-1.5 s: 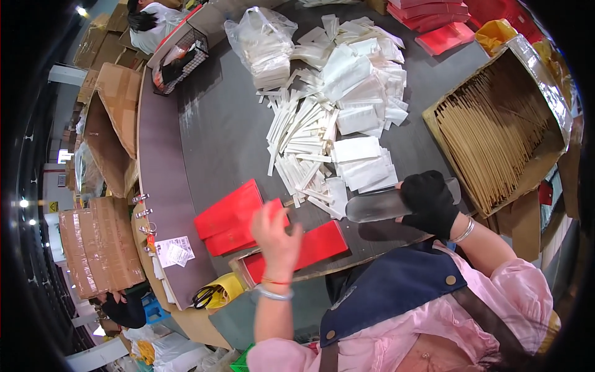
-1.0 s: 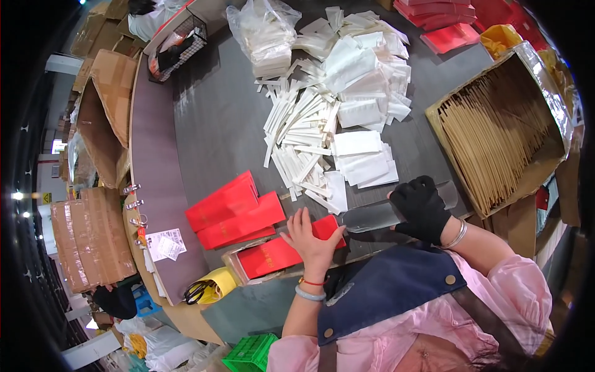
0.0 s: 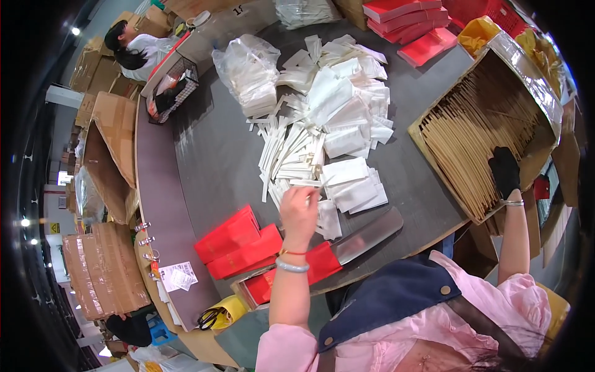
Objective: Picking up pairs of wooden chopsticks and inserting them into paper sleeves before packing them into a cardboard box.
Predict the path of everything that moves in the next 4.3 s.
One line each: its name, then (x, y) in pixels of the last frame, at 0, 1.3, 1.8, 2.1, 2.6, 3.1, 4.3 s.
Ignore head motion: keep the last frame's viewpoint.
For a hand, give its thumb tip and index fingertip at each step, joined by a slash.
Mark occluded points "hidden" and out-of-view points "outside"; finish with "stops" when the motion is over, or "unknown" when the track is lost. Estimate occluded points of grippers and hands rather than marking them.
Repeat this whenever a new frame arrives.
curved metal guide scoop: (353, 244) (353, 244) (353, 244) (364, 238) (388, 217) (372, 237) (364, 239)
red paper sleeve: (297, 272) (297, 272) (292, 279) (297, 273) (245, 252) (225, 243) (225, 243)
red paper sleeve: hidden hidden hidden hidden (298, 274) (285, 278) (292, 278)
pair of wooden chopsticks: hidden (446, 181) (357, 242) (357, 240) hidden hidden hidden
folded white napkin: hidden (368, 228) (352, 245) hidden hidden hidden hidden
paper-wrapped toothpick: (305, 183) (357, 228) hidden hidden hidden hidden hidden
left hand: (316, 194)/(313, 191) (361, 234)/(352, 228) (349, 267)/(335, 242) (353, 258)/(342, 232) (290, 251)/(288, 242) (334, 254)/(300, 242) (359, 213)/(349, 209)
right hand: (490, 158)/(494, 148) (432, 194)/(429, 187) (391, 230)/(381, 227) (368, 239)/(368, 230) (395, 235)/(393, 204) (378, 254)/(374, 225) (491, 158)/(493, 154)

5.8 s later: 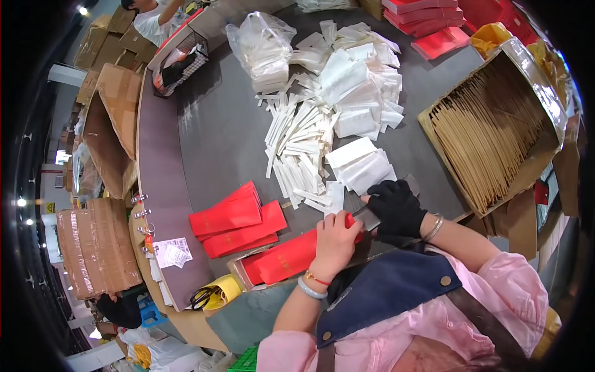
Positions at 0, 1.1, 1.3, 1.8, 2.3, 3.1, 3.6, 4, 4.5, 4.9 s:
curved metal guide scoop: (369, 215) (395, 208) (392, 213) (353, 228) (365, 225) (365, 225) (377, 202) (395, 196) (392, 213) (360, 224)
red paper sleeve: (302, 251) (236, 227) (236, 227) (236, 227) (236, 227) (236, 227) (236, 227) hidden hidden hidden
red paper sleeve: hidden (290, 256) (289, 256) (286, 257) (289, 257) (293, 254) (300, 250) (247, 225) (230, 217) (230, 217)
red paper sleeve: hidden hidden hidden hidden hidden hidden hidden (300, 251) (289, 255) (289, 252)
left hand: (350, 236)/(357, 219) (342, 237)/(311, 220) (341, 237)/(311, 219) (322, 219)/(313, 206) (355, 191)/(350, 188) (347, 246)/(335, 222) (355, 234)/(346, 209) (286, 227)/(287, 214) (341, 235)/(311, 219) (340, 235)/(313, 216)
right hand: (372, 229)/(368, 199) (391, 229)/(389, 197) (392, 232)/(390, 200) (363, 240)/(352, 206) (492, 150)/(496, 143) (401, 212)/(393, 205) (358, 233)/(355, 217) (393, 217)/(397, 186) (392, 233)/(390, 201) (360, 247)/(356, 218)

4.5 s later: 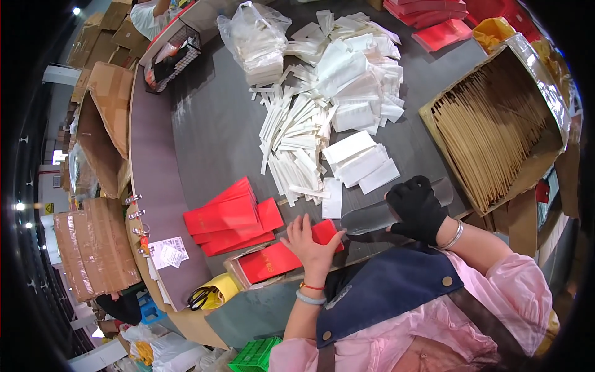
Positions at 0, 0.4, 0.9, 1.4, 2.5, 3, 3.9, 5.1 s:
curved metal guide scoop: (392, 211) (359, 221) (353, 226) (353, 226) (353, 226) (353, 226) (353, 226) (370, 218)
red paper sleeve: (285, 255) (286, 254) (304, 254) (304, 254) (304, 254) (304, 254) (304, 254) (299, 254)
pair of wooden chopsticks: hidden hidden hidden hidden hidden (506, 112) (411, 155) hidden
left hand: (339, 233)/(308, 216) (338, 233)/(310, 213) (307, 199)/(305, 194) (304, 201)/(302, 199) (316, 209)/(311, 205) (341, 181)/(333, 168) (347, 180)/(340, 174) (351, 244)/(357, 226)
right hand: (392, 231)/(390, 198) (358, 245)/(355, 215) (489, 149)/(493, 138) (498, 152)/(500, 143) (498, 155)/(500, 150) (510, 149)/(511, 139) (416, 181)/(412, 176) (375, 233)/(371, 204)

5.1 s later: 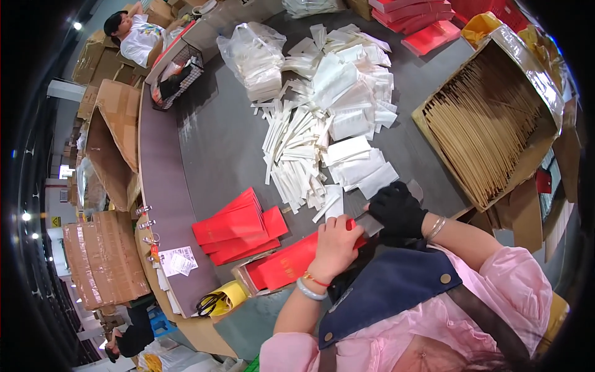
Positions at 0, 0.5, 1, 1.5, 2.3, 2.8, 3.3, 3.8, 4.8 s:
curved metal guide scoop: (372, 221) (392, 207) (357, 229) (358, 230) (358, 230) (358, 230) (368, 214) (393, 205) (367, 223)
red paper sleeve: (302, 257) (226, 215) (226, 215) (226, 215) (226, 215) (226, 215) (226, 215) hidden hidden
red paper sleeve: hidden (290, 258) (293, 256) (291, 260) (291, 260) (293, 259) (298, 254) (224, 191) (224, 191)
folded white napkin: (334, 201) (334, 201) (334, 201) (334, 201) (364, 218) (358, 225) hidden hidden hidden
left hand: (354, 248)/(358, 230) (341, 235)/(307, 221) (339, 233)/(312, 217) (332, 212)/(323, 215) (352, 230)/(348, 225) (347, 251)/(334, 226) (350, 237)/(351, 213) (327, 236)/(301, 220) (319, 188)/(313, 189)
right hand: (377, 235)/(370, 208) (389, 225)/(386, 194) (360, 248)/(350, 217) (498, 151)/(502, 141) (498, 146)/(502, 133) (403, 211)/(396, 204) (363, 235)/(357, 211) (391, 222)/(394, 192) (423, 187)/(422, 165)

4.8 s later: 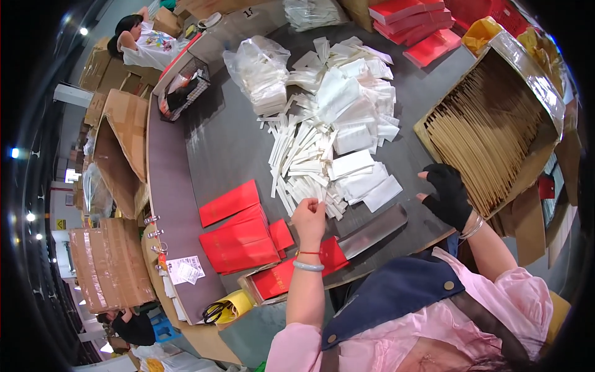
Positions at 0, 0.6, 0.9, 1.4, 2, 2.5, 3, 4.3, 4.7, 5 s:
curved metal guide scoop: (359, 241) (359, 241) (359, 241) (359, 241) (359, 241) (359, 241) (388, 214) (359, 242) stops
red paper sleeve: (292, 272) (292, 272) (292, 272) (292, 272) (291, 276) (300, 270) (278, 262) (237, 243) stops
pair of wooden chopsticks: hidden hidden hidden hidden (367, 209) (374, 225) hidden hidden hidden hidden
folded white napkin: (382, 193) (384, 191) (385, 190) (381, 200) (364, 237) (364, 237) hidden hidden hidden hidden
left hand: (322, 202)/(316, 202) (365, 208)/(359, 203) (371, 205)/(361, 196) (367, 214)/(360, 213) (340, 261)/(328, 243) (355, 257)/(343, 231) (318, 255)/(320, 249) (323, 206)/(316, 205) (337, 185)/(334, 182) (345, 182)/(343, 179)
right hand: (424, 199)/(423, 177) (492, 157)/(494, 149) (488, 160)/(491, 150) (503, 151)/(507, 139) (402, 208)/(396, 203) (394, 213)/(393, 209) (390, 232)/(386, 203) (412, 196)/(410, 170) (497, 159)/(500, 148) (496, 161)/(499, 150)

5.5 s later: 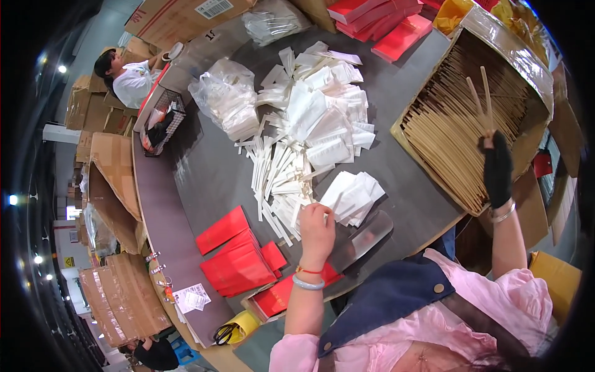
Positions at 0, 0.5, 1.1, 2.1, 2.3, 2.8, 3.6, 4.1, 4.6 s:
curved metal guide scoop: (353, 250) (353, 250) (353, 250) (383, 219) (382, 226) (353, 251) (358, 251) stops
red paper sleeve: (289, 290) (289, 290) (293, 289) (257, 271) (233, 265) stops
red paper sleeve: hidden hidden hidden (305, 282) (292, 287) stops
pair of wooden chopsticks: (483, 107) (412, 179) (362, 233) hidden hidden hidden hidden hidden hidden
pair of wooden chopsticks: hidden hidden hidden hidden hidden hidden hidden (482, 109) (371, 241)
folded white napkin: hidden (349, 200) (359, 244) hidden hidden hidden hidden hidden hidden
folded white napkin: hidden hidden hidden hidden hidden hidden (346, 200) (362, 233) (355, 249)
left hand: (331, 216)/(327, 210) (344, 218)/(334, 206) (344, 262)/(332, 248) (299, 268)/(298, 257) (335, 261)/(301, 250) (336, 259)/(305, 247) (338, 216)/(330, 207) (354, 246)/(347, 241) (346, 276)/(330, 253)
right hand: (486, 140)/(486, 134) (411, 192)/(407, 187) (396, 222)/(386, 216) (388, 243)/(381, 217) (386, 245)/(378, 215) (357, 269)/(346, 245) (485, 148)/(486, 136) (497, 140)/(502, 130) (401, 224)/(392, 218)

